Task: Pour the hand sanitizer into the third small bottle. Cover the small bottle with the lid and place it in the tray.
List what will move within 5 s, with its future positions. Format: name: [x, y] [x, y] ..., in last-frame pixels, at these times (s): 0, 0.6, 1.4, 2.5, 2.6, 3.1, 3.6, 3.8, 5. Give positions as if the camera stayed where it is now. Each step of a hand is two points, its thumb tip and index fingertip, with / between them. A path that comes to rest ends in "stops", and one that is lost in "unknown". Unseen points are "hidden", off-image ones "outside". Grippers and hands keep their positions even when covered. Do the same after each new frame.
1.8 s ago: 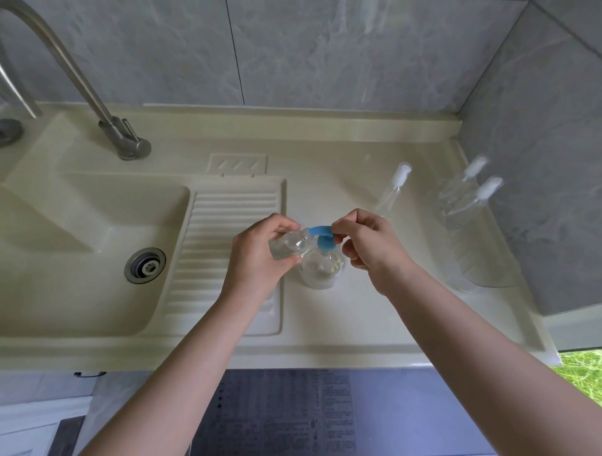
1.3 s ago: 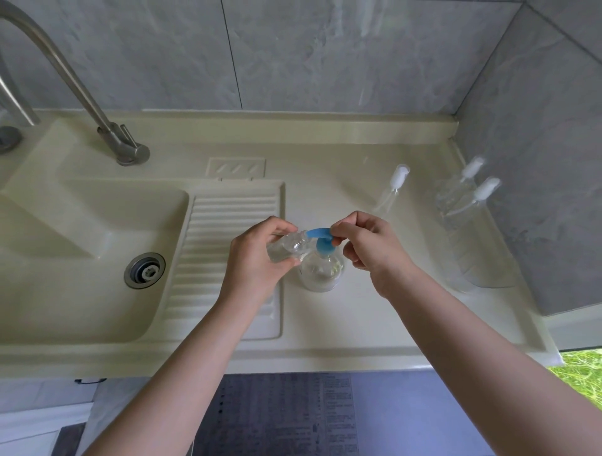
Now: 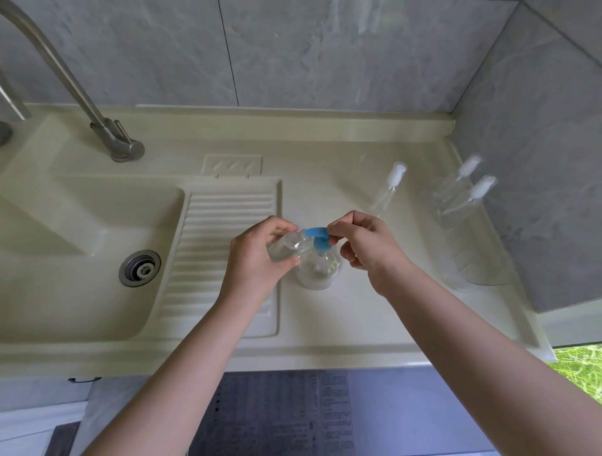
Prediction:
small clear bottle: [288, 245] [289, 249] [300, 292] [314, 328] [310, 322] [295, 312] [318, 335] [332, 351] [349, 348]
white spray cap with tube: hidden hidden [412, 311] [420, 249] [427, 244] [481, 255] [383, 299] [381, 320] [415, 325]
left hand: [300, 261]/[295, 233] [303, 264]/[296, 235] [316, 296]/[300, 264] [335, 328]/[312, 292] [333, 324]/[306, 285] [321, 322]/[296, 287] [353, 343]/[336, 309] [360, 357]/[345, 310] [375, 346]/[338, 299]
right hand: [333, 231]/[336, 233] [331, 230]/[335, 232] [426, 259]/[407, 250] [403, 251]/[407, 230] [420, 234]/[408, 224] [463, 230]/[451, 244] [365, 305]/[355, 264] [376, 319]/[352, 299] [394, 324]/[396, 170]

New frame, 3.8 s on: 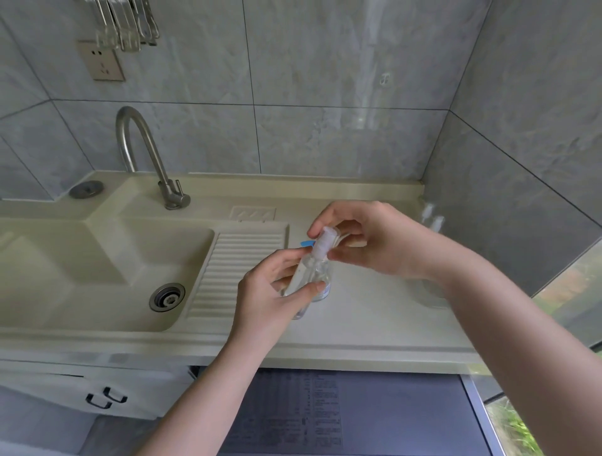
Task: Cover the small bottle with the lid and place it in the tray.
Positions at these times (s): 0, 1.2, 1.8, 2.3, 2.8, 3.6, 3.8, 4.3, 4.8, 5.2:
small clear bottle: [307, 280] [316, 278] [328, 282] [326, 280] [334, 286] [429, 259] [443, 247] [438, 256] [435, 261] [435, 261]
white spray cap with tube: [325, 241] [331, 226] [343, 228] [340, 234] [342, 241] [450, 235] [459, 230] [450, 241] [445, 246] [444, 246]
left hand: [323, 286]/[314, 254] [331, 276]/[311, 250] [345, 278]/[314, 239] [346, 283]/[313, 236] [354, 288]/[322, 247] [409, 278]/[405, 252] [412, 272]/[415, 256] [419, 269]/[420, 256] [418, 267]/[421, 255] [421, 266]/[425, 254]
right hand: [329, 253]/[314, 237] [325, 228]/[331, 174] [320, 240]/[340, 195] [333, 250]/[335, 232] [327, 248]/[336, 240] [432, 249]/[440, 250] [444, 243]/[456, 246] [437, 253]/[450, 251] [435, 258]/[445, 254] [433, 257]/[444, 247]

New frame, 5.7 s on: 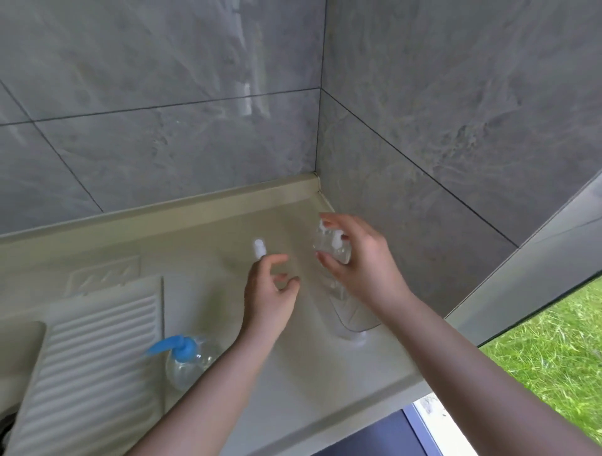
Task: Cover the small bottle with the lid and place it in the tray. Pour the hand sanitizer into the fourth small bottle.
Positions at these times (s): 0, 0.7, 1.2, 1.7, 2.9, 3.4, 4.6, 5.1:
small clear bottle: hidden hidden [253, 294] [219, 418] [194, 427] [198, 403] [170, 420] [142, 397]
white spray cap with tube: [260, 248] [263, 250] [251, 257] [193, 422] [157, 454] [223, 361] [276, 388] [230, 421]
left hand: [292, 278]/[288, 257] [254, 283]/[228, 258] [265, 303]/[236, 271] outside/[213, 445] outside [199, 449]/[195, 427] [179, 435]/[164, 418] [142, 429]/[124, 409]
right hand: [320, 256]/[323, 220] [260, 253]/[251, 234] [248, 262]/[235, 227] [170, 425]/[208, 371] [141, 454]/[169, 363] [234, 355]/[228, 290] [281, 389]/[285, 387] [207, 342]/[203, 340]

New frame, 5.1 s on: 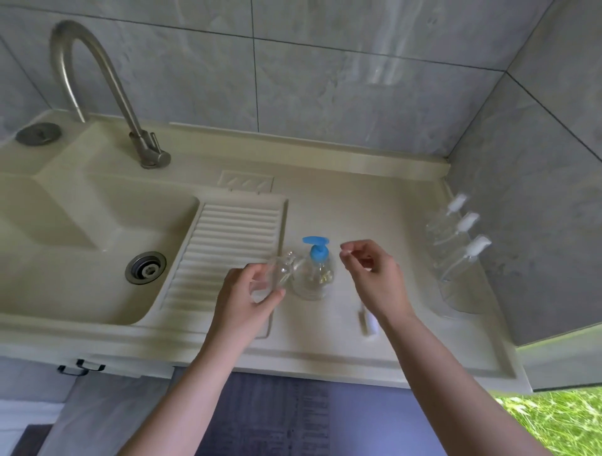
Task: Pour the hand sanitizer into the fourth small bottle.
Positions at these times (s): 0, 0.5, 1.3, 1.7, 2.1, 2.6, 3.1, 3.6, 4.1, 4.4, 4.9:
small clear bottle: [272, 275] [279, 252] [280, 246] stops
left hand: [281, 291]/[273, 272] [279, 266]/[279, 238] [280, 260]/[283, 232] [280, 259]/[284, 231] [280, 261]/[283, 227] [280, 263]/[281, 235] stops
right hand: [345, 252]/[342, 250] [328, 240]/[322, 241] [324, 243]/[334, 241] [324, 244]/[331, 241] [324, 244]/[329, 242] [326, 243]/[328, 240] [326, 245]/[326, 242] [326, 241]/[328, 239] stops

